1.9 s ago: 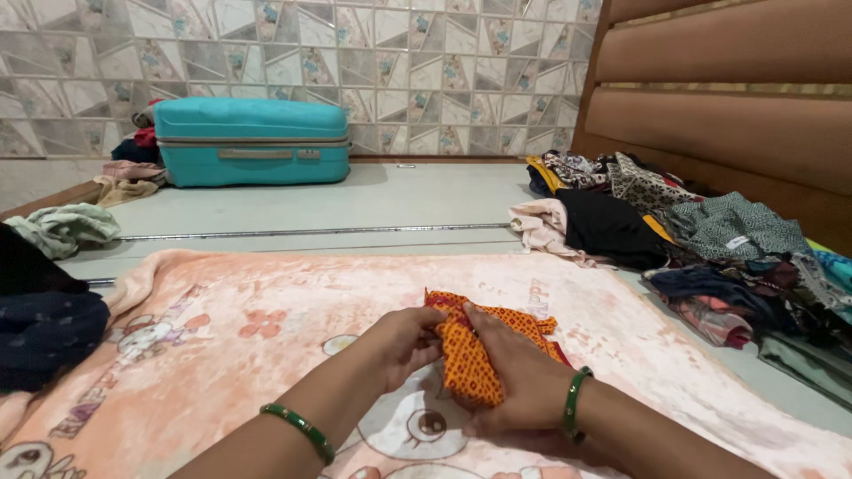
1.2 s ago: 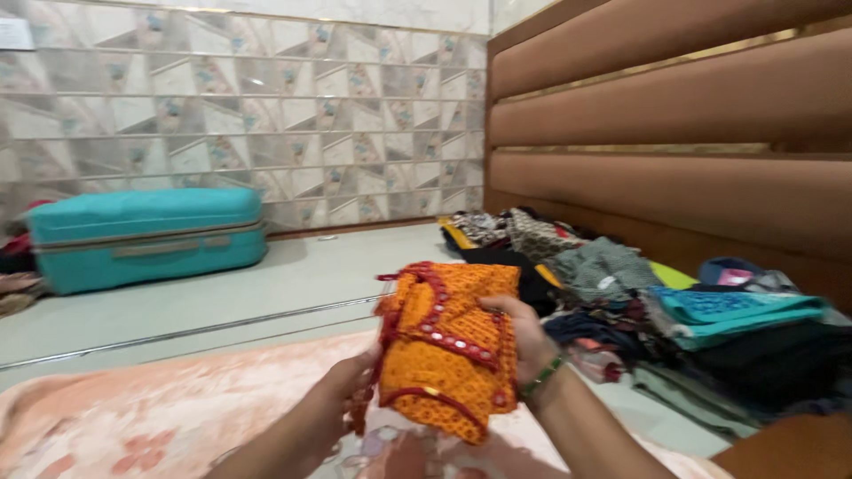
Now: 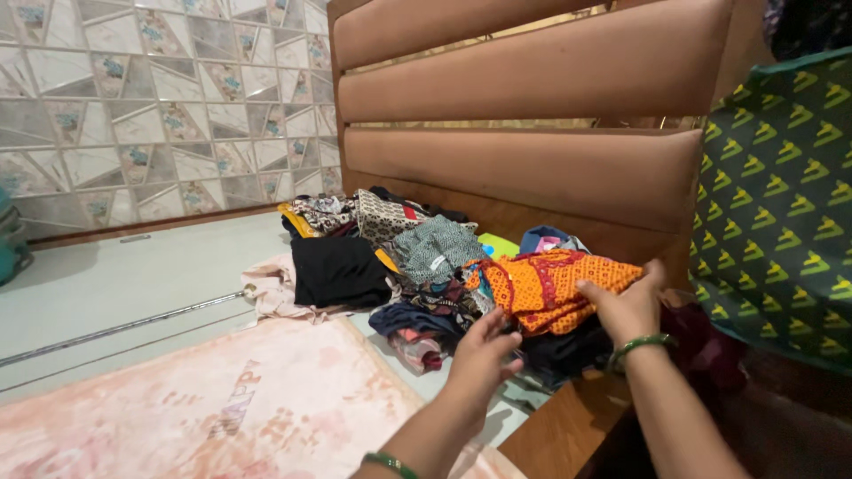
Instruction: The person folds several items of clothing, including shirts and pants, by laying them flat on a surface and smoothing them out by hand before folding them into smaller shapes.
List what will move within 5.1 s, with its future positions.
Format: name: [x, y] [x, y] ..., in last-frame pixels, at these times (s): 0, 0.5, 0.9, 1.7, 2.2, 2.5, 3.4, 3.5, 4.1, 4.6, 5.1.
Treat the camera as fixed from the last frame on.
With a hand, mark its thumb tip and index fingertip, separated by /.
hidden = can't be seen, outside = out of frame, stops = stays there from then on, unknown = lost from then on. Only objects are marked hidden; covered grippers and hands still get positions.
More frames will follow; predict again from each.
left hand: [516, 336]/[502, 312] [537, 379]/[522, 331] [504, 393]/[481, 330] outside outside outside outside outside outside unknown
right hand: [584, 282]/[616, 261] [541, 356]/[555, 283] [524, 375]/[536, 296] outside outside outside outside outside outside outside outside

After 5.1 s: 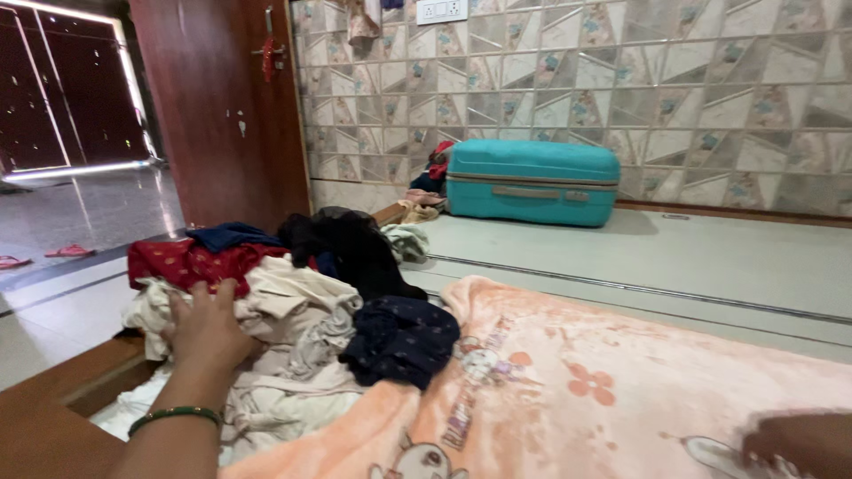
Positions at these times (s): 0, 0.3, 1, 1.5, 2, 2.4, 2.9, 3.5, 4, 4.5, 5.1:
pale green printed T-shirt: [293, 412] [293, 412] hidden hidden hidden hidden hidden hidden hidden [318, 340] [367, 363]
beige pants: [286, 313] [284, 304] [369, 307] [383, 299] [458, 262] [580, 254] [619, 375] [673, 382] stops
pale pink garment: [280, 373] [280, 373] [349, 385] [371, 360] [453, 328] [453, 328] [453, 328] [490, 294] [609, 283] [563, 439] [563, 439]
red garment with gold dots: [193, 263] [190, 269] [277, 268] [271, 266] [305, 274] [305, 274] [305, 274] [305, 274] [305, 274] [240, 292] [274, 283]
cream cloth: [304, 286] [316, 285] [413, 279] [411, 270] [411, 270] [411, 270] [411, 270] [411, 270] [411, 270] [413, 271] [394, 276]
left hand: [260, 350]/[233, 282] [248, 316]/[242, 285] [368, 325]/[362, 270] [349, 290]/[346, 258] [408, 353]/[399, 280] [408, 372]/[405, 288] [394, 387]/[396, 332] [426, 336]/[412, 283] [387, 354]/[380, 306] [299, 267]/[287, 254] [362, 295]/[374, 282]
right hand: [729, 472]/[703, 425] [444, 399]/[433, 349] [432, 367]/[424, 337] [394, 356]/[406, 261] [522, 248]/[529, 242] [801, 176]/[796, 169] [577, 267]/[575, 236] [531, 214]/[514, 219] [614, 158]/[608, 145] [479, 353]/[463, 310] [412, 332]/[410, 326]

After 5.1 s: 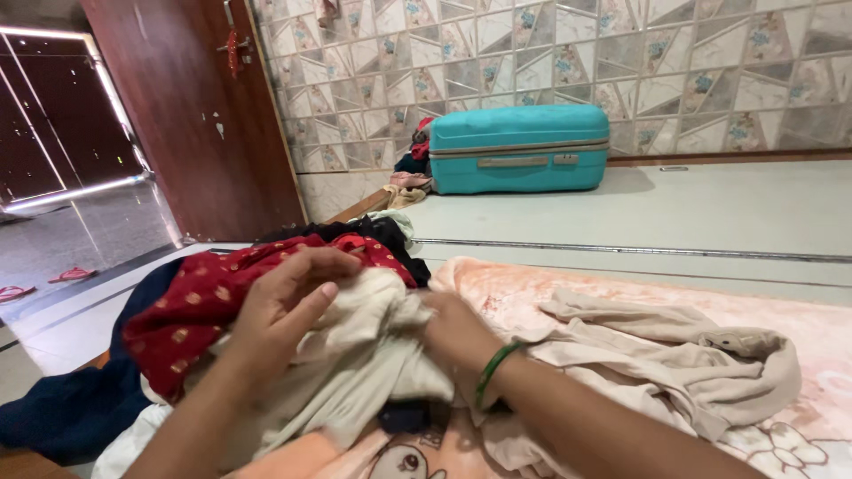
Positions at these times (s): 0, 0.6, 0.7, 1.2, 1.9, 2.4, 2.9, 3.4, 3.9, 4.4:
pale green printed T-shirt: [359, 359] [471, 361] [446, 384] [451, 386] outside outside outside outside outside [851, 441]
beige pants: [666, 353] [666, 353] [666, 353] [666, 353] [666, 353] [687, 353] [550, 326] stops
pale pink garment: [546, 419] [546, 419] [546, 419] [546, 419] [546, 419] [562, 387] [451, 346] [460, 321] stops
red garment with gold dots: [206, 303] [520, 295] stops
cream cloth: [369, 270] [352, 275] [367, 298] [360, 304] [322, 324] [424, 333] [424, 333] [424, 333] hidden hidden
left hand: [338, 293]/[352, 277] [284, 294]/[285, 272] [294, 310]/[301, 287] [342, 332]/[311, 294] [430, 309]/[418, 292] [650, 395]/[659, 359] [506, 336]/[503, 318] outside [843, 360]/outside [668, 372]/[654, 361]
right hand: [403, 323]/[401, 316] [479, 299]/[467, 296] [461, 375]/[453, 346] [460, 380]/[449, 350] outside outside outside outside outside outside

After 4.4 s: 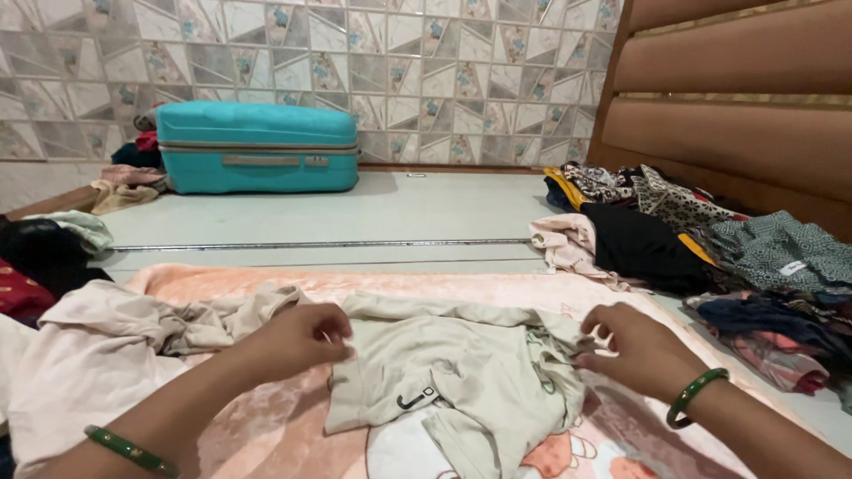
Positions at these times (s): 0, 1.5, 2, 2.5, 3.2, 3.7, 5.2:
pale green printed T-shirt: [459, 373] [493, 331] [471, 403] [492, 397] [477, 394] [468, 393] [475, 372]
left hand: [342, 348]/[336, 340] [351, 345]/[353, 344] [278, 478]/[304, 473] [338, 460]/[342, 458] [368, 351]/[387, 313] [369, 341]/[371, 316] [365, 294]/[364, 291]
right hand: [578, 365]/[591, 337] [644, 290]/[633, 271] outside [661, 413]/[663, 417] [580, 364]/[588, 323] [587, 422]/[583, 389] [593, 312]/[593, 312]

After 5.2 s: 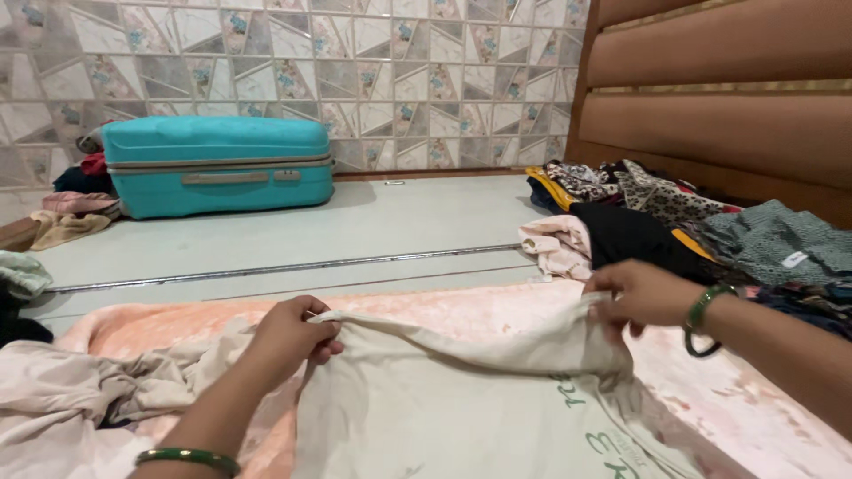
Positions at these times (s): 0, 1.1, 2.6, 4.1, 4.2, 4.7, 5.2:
pale green printed T-shirt: [466, 399] [463, 389] [463, 389] [489, 408] [503, 410] [490, 431] [490, 431]
left hand: [335, 323]/[334, 319] [445, 399]/[417, 350] [442, 399]/[413, 349] [283, 432]/[277, 386] [388, 396]/[396, 347] [372, 375]/[362, 339] [405, 388]/[375, 340]
right hand: [588, 321]/[587, 320] [495, 380]/[490, 339] [482, 390]/[476, 345] outside/[373, 430] outside/[376, 430] outside/[373, 431] [522, 370]/[519, 328]

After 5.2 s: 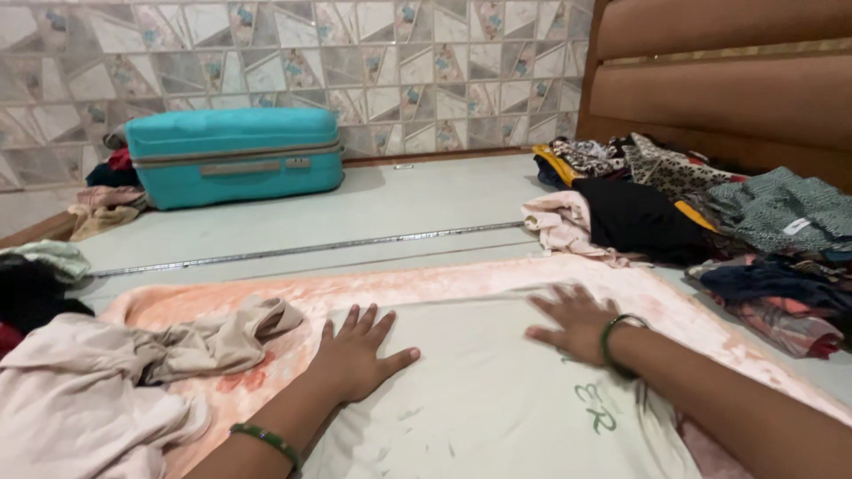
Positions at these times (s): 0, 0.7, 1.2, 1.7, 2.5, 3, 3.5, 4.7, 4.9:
pale green printed T-shirt: [486, 386] [486, 386] [487, 433] [476, 364] [473, 366] [473, 366] [470, 367] [478, 360] [475, 358]
left hand: [416, 357]/[388, 315] [402, 380]/[398, 324] outside [339, 329]/[342, 332] [409, 376]/[414, 328] [459, 429]/[447, 362] stops
right hand: [526, 342]/[525, 304] [561, 371]/[545, 339] outside [584, 291]/[588, 287] [568, 345]/[569, 313] [644, 362]/[637, 344] [655, 399]/[649, 338] [608, 332]/[619, 326] [604, 334]/[607, 330]

